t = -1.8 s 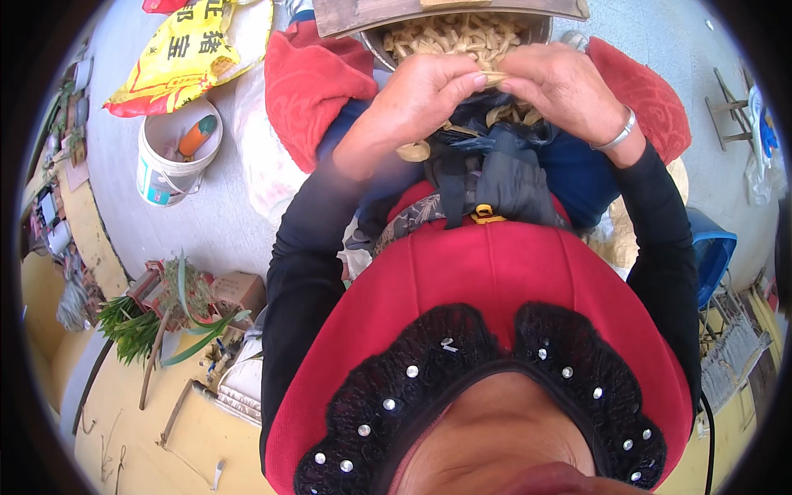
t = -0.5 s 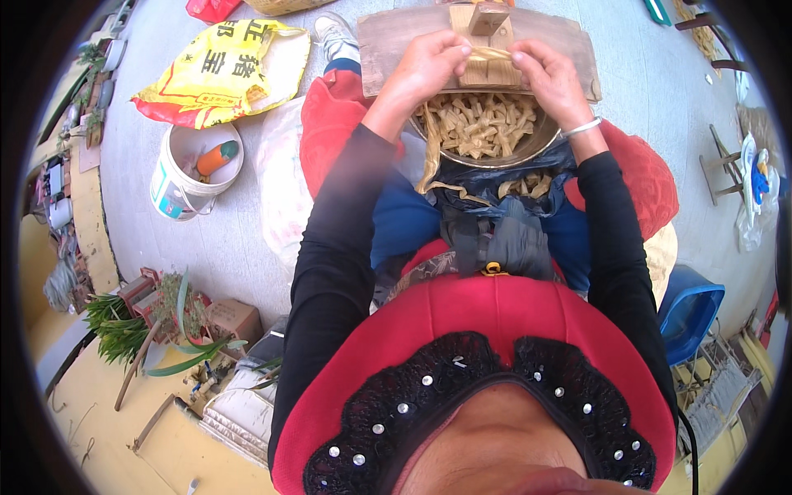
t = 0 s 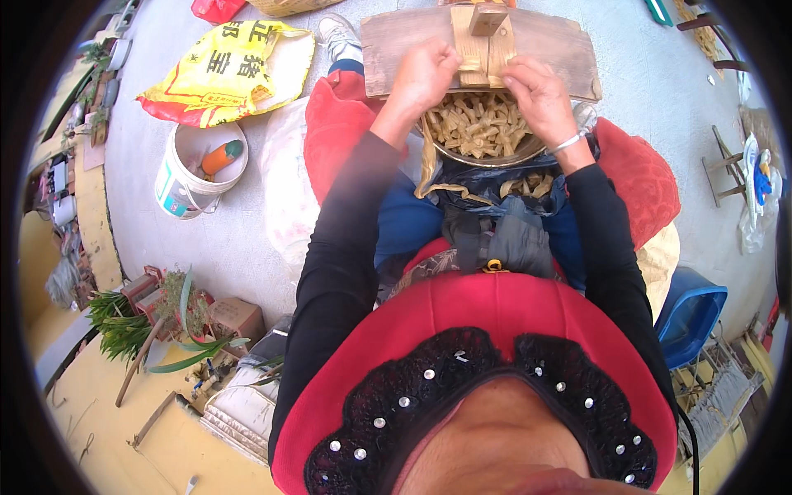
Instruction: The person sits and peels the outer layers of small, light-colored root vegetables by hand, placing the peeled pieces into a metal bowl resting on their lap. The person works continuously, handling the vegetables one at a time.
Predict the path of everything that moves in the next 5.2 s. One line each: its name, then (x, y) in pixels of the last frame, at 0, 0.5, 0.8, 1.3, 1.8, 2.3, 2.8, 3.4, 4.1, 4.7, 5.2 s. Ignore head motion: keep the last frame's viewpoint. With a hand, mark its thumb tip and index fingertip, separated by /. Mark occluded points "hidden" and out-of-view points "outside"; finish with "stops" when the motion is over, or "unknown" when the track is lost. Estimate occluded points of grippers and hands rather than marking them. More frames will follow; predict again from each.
pale yellow pliable strip: (465, 66) (485, 129) (528, 120) (508, 122) (506, 158) (499, 150) (508, 150) (507, 167) (513, 164) (493, 78) (498, 91)
left hand: (460, 61)/(456, 66) (480, 92)/(468, 107) (497, 107)/(510, 127) (509, 145)/(508, 148) (495, 169)/(501, 144) (497, 145)/(498, 156) (484, 165)/(488, 156) (500, 171)/(498, 163) (494, 174)/(496, 180) (473, 79)/(476, 81) (486, 94)/(481, 105)
right hand: (507, 77)/(503, 71) (491, 119)/(502, 127) (517, 128)/(491, 118) (512, 119)/(505, 109) (508, 153)/(488, 149) (506, 152)/(503, 144) (541, 139)/(533, 119) (510, 175)/(513, 160) (537, 149)/(529, 145) (519, 75)/(511, 69) (507, 99)/(505, 78)

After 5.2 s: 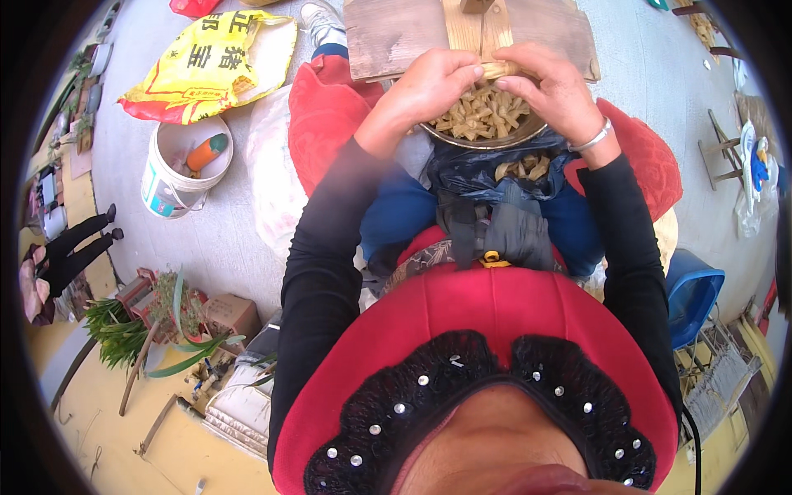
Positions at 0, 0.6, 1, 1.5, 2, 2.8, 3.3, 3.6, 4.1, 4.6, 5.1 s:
pale yellow pliable strip: (494, 69) (505, 134) (503, 146) (488, 44) (464, 35) (484, 92) (487, 115) (511, 125) (574, 135) (516, 116) (502, 145)
left hand: (480, 72)/(475, 83) (492, 138)/(490, 131) (490, 148)/(483, 150) (466, 41)/(464, 48) (459, 30)/(453, 27) (506, 107)/(501, 102) (503, 144)/(504, 151) (516, 147)/(501, 151) (529, 119)/(551, 126) (512, 141)/(516, 136) (489, 152)/(498, 129)
right hand: (504, 77)/(501, 55) (522, 129)/(509, 122) (520, 144)/(512, 137) (513, 44)/(507, 39) (502, 42)/(502, 37) (503, 118)/(505, 113) (498, 118)/(497, 96) (508, 110)/(520, 119) (551, 126)/(515, 110) (513, 113)/(506, 100) (504, 141)/(481, 132)

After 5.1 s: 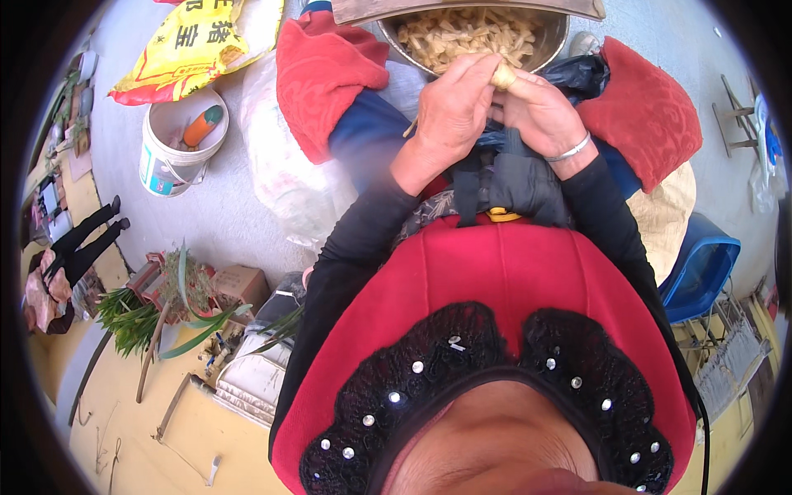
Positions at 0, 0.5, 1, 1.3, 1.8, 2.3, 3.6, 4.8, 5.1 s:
pale yellow pliable strip: (502, 77) (511, 62) (498, 59) (492, 114) (502, 83) (510, 102) (490, 26) outside hidden
left hand: (490, 85)/(497, 59) (498, 61)/(491, 53) (492, 43)/(503, 52) (470, 101)/(477, 112) (490, 94)/(485, 83) (508, 92)/(510, 80) (478, 32)/(478, 29) (473, 3)/(475, 5) (495, 20)/(477, 23)
right hand: (504, 72)/(478, 65) (515, 65)/(502, 52) (508, 63)/(503, 53) (608, 28)/(589, 15) (521, 91)/(520, 77) (520, 104)/(525, 96) (515, 22)/(505, 21) outside (491, 0)/(494, 7)

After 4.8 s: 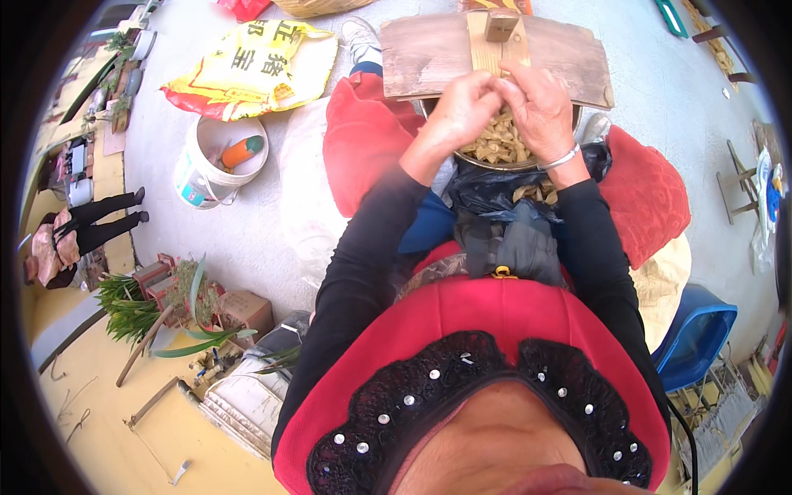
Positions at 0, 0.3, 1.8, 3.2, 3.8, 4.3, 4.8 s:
pale yellow pliable strip: (499, 77) hidden (558, 131) (522, 152) (521, 147) (532, 146) (525, 150)
left hand: (502, 94)/(503, 95) (517, 114)/(502, 113) (558, 163)/(562, 153) (527, 178)/(526, 149) (508, 138)/(517, 140) (510, 143)/(526, 142) (506, 160)/(505, 148)
right hand: (503, 83)/(504, 75) (517, 93)/(519, 99) (556, 128)/(554, 102) (524, 158)/(511, 140) (521, 158)/(517, 147) (563, 128)/(550, 111) (538, 159)/(536, 150)

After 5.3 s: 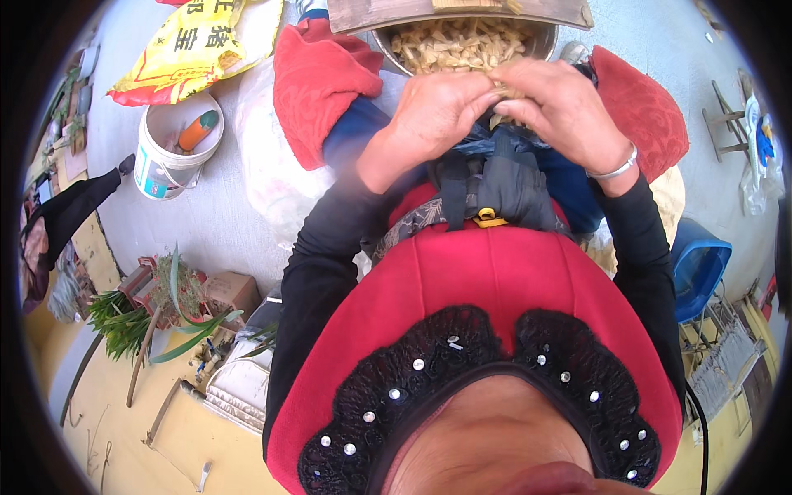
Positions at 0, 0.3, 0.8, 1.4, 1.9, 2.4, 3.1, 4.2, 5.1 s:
pale yellow pliable strip: (505, 92) (505, 88) outside outside (498, 33) hidden hidden hidden hidden
short knotted pale yellow piece: (511, 5) (511, 5) outside outside (505, 30) hidden hidden hidden hidden
long pale yellow pliable strip: hidden hidden hidden hidden hidden hidden hidden (468, 104) (492, 165)
left hand: (488, 100)/(481, 95) (489, 93)/(487, 95) outside outside unknown
right hand: (509, 102)/(505, 75) (516, 93)/(515, 88) outside outside (509, 45)/(497, 36) (507, 72)/(512, 68) (533, 83)/(530, 63) (491, 160)/(485, 103) (610, 196)/(621, 189)

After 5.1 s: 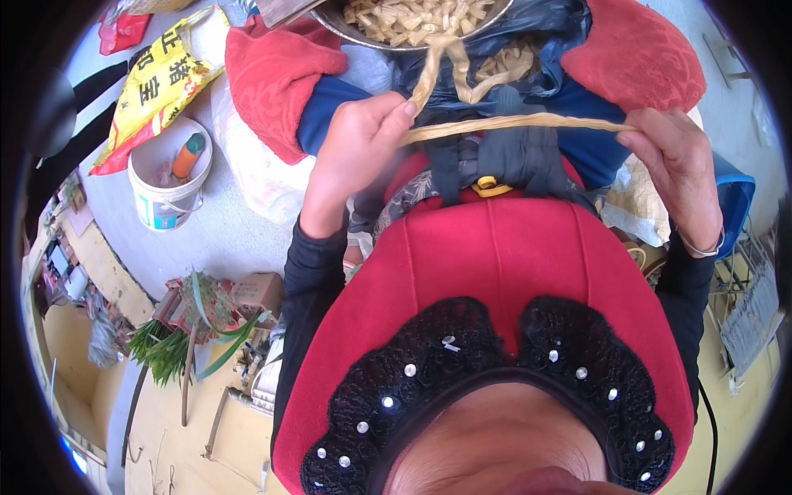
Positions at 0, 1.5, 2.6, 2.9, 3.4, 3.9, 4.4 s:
long pale yellow pliable strip: (476, 124) outside (483, 23) (474, 3) (466, 16) (475, 24) (471, 35)
left hand: (408, 109)/(404, 125) outside/(499, 4) (472, 40)/outside (481, 16)/outside (456, 37)/(462, 40) (449, 41)/(446, 32) (447, 40)/(451, 54)
right hand: (623, 139)/(634, 130) outside (486, 19)/(456, 14) (478, 15)/(460, 4) outside (500, 31)/(503, 31) (489, 21)/outside

